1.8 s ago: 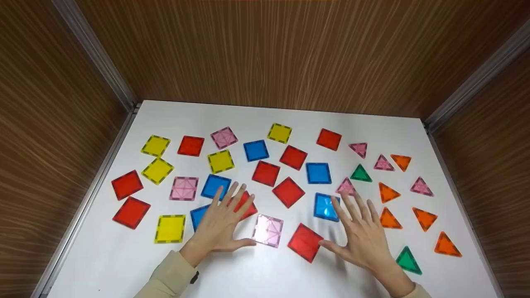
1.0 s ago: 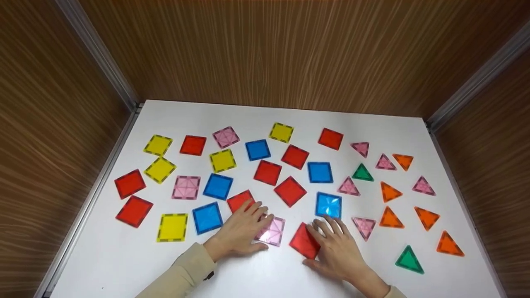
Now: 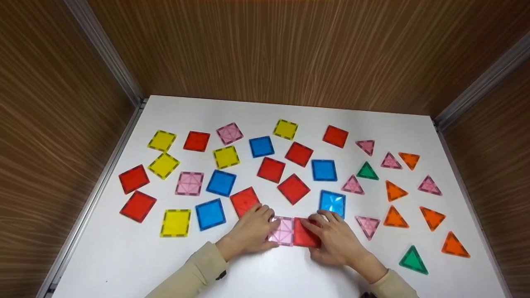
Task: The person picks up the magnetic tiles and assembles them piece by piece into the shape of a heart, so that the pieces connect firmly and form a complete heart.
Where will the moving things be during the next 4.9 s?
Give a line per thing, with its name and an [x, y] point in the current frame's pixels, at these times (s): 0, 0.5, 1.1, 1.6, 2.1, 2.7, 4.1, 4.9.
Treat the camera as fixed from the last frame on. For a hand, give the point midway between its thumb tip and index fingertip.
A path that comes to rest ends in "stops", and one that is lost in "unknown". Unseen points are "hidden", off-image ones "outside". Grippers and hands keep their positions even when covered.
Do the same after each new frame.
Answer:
pink square magnetic tile: [281, 230] [281, 230] [287, 232] [288, 233] [293, 233] [292, 232] [288, 226] [285, 227]
red square magnetic tile: [307, 233] [308, 233] [314, 236] [314, 236] [320, 235] [320, 236] [316, 230] [312, 229]
blue square magnetic tile: [332, 204] [332, 204] [333, 204] [325, 204] [319, 209] [319, 209] [315, 204] [309, 202]
red square magnetic tile: [293, 189] [293, 189] [293, 189] [293, 189] [293, 189] [293, 189] [291, 201] [285, 202]
left hand: [285, 231] [286, 231] [291, 232] [292, 232] [297, 232] [293, 202] [295, 203] [290, 215]
right hand: [308, 233] [309, 234] [333, 208] [327, 206] [320, 211] [326, 223] [322, 219] [317, 218]

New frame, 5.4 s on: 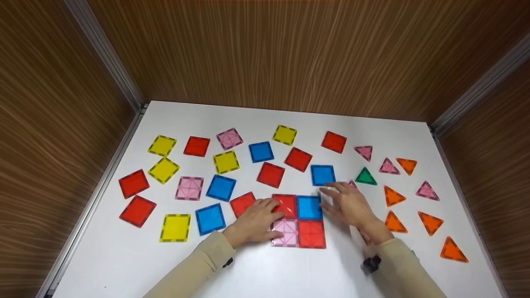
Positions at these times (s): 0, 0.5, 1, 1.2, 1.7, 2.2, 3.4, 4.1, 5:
blue square magnetic tile: [323, 175] [323, 175] [323, 176] [324, 178] [324, 183] [332, 181] [309, 191] stops
left hand: [290, 222] [290, 222] [289, 221] [290, 221] [290, 221] [290, 221] [290, 221] [289, 219] [281, 174]
right hand: [323, 196] [326, 175] [320, 177] [321, 179] [325, 184] [330, 179] [315, 185] [322, 186] [322, 187]

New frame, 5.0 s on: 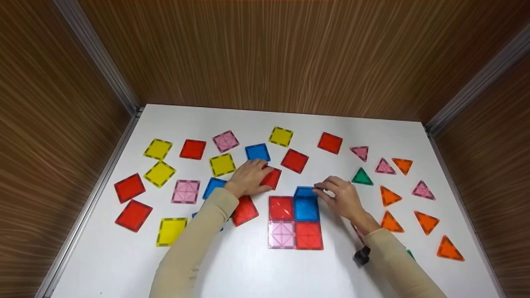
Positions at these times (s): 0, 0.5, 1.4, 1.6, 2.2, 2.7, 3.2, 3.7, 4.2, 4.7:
red square magnetic tile: [268, 177] [266, 179] [270, 174] [271, 174] [279, 186] [281, 193] stops
red square magnetic tile: [294, 161] [294, 161] [294, 161] [294, 161] [294, 161] [294, 161] [294, 161] [294, 161] [301, 163] [313, 166]
left hand: [277, 176] [278, 179] [273, 175] [270, 173] [282, 179] [290, 186] [284, 187] stops
right hand: [319, 188] [318, 188] [318, 187] [318, 187] [318, 186] [313, 186] [318, 172] [302, 165] [312, 171] [319, 172]

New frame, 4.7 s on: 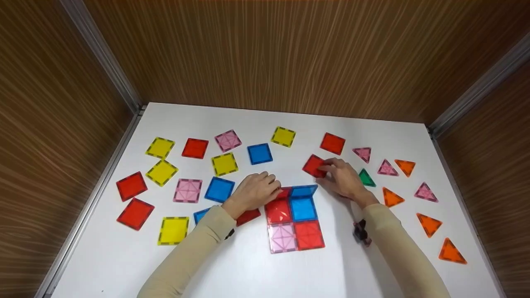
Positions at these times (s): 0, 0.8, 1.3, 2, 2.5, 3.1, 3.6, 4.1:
pink square magnetic tile: [282, 238] [282, 238] [282, 238] [282, 238] [282, 238] [289, 237] [299, 236] [300, 236]
red square magnetic tile: [309, 235] [309, 235] [309, 235] [309, 235] [309, 235] [313, 227] [315, 216] [315, 216]
blue square magnetic tile: [302, 209] [302, 209] [302, 209] [302, 209] [302, 209] [299, 203] [294, 199] [295, 199]
blue square magnetic tile: [303, 191] [303, 191] [303, 191] [303, 191] [303, 191] [295, 186] [286, 185] [287, 184]
red square magnetic tile: [282, 193] [282, 193] [282, 193] [282, 193] [282, 193] [276, 195] [271, 203] [269, 208]
red square magnetic tile: [316, 166] [324, 173] [334, 187] [322, 203] [318, 201] [314, 193] [304, 185] [304, 185]
left hand: [285, 188] [285, 188] [285, 188] [285, 188] [284, 188] [280, 191] [277, 198] [287, 186]
right hand: [322, 173] [325, 175] [336, 187] [329, 197] [325, 197] [321, 186] [311, 178] [315, 182]

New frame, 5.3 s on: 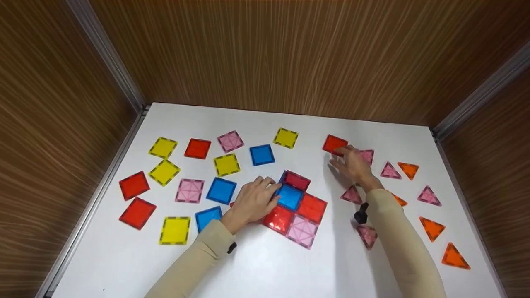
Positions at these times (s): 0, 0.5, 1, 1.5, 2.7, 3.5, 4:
red square magnetic tile: [335, 145] [332, 151] [328, 159] [328, 164] [320, 191] [319, 191] [313, 186]
left hand: [285, 189] [286, 189] [285, 189] [285, 189] [285, 189] [292, 177] [287, 180]
right hand: [336, 155] [332, 164] [331, 160] [329, 166] [329, 186] [334, 191] [328, 182]

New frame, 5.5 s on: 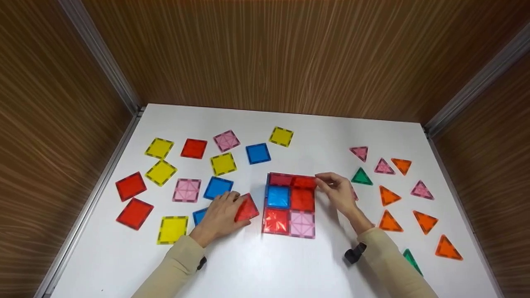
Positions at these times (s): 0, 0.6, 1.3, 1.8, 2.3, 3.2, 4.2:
red square magnetic tile: [244, 208] [244, 201] [277, 188] [300, 198] [302, 196] [307, 203] [313, 207]
left hand: [253, 206] [254, 199] [287, 185] [306, 194] [314, 201] [301, 194] [302, 192]
right hand: [320, 177] [320, 177] [323, 176] [310, 186] [309, 189] [316, 187] [317, 195]

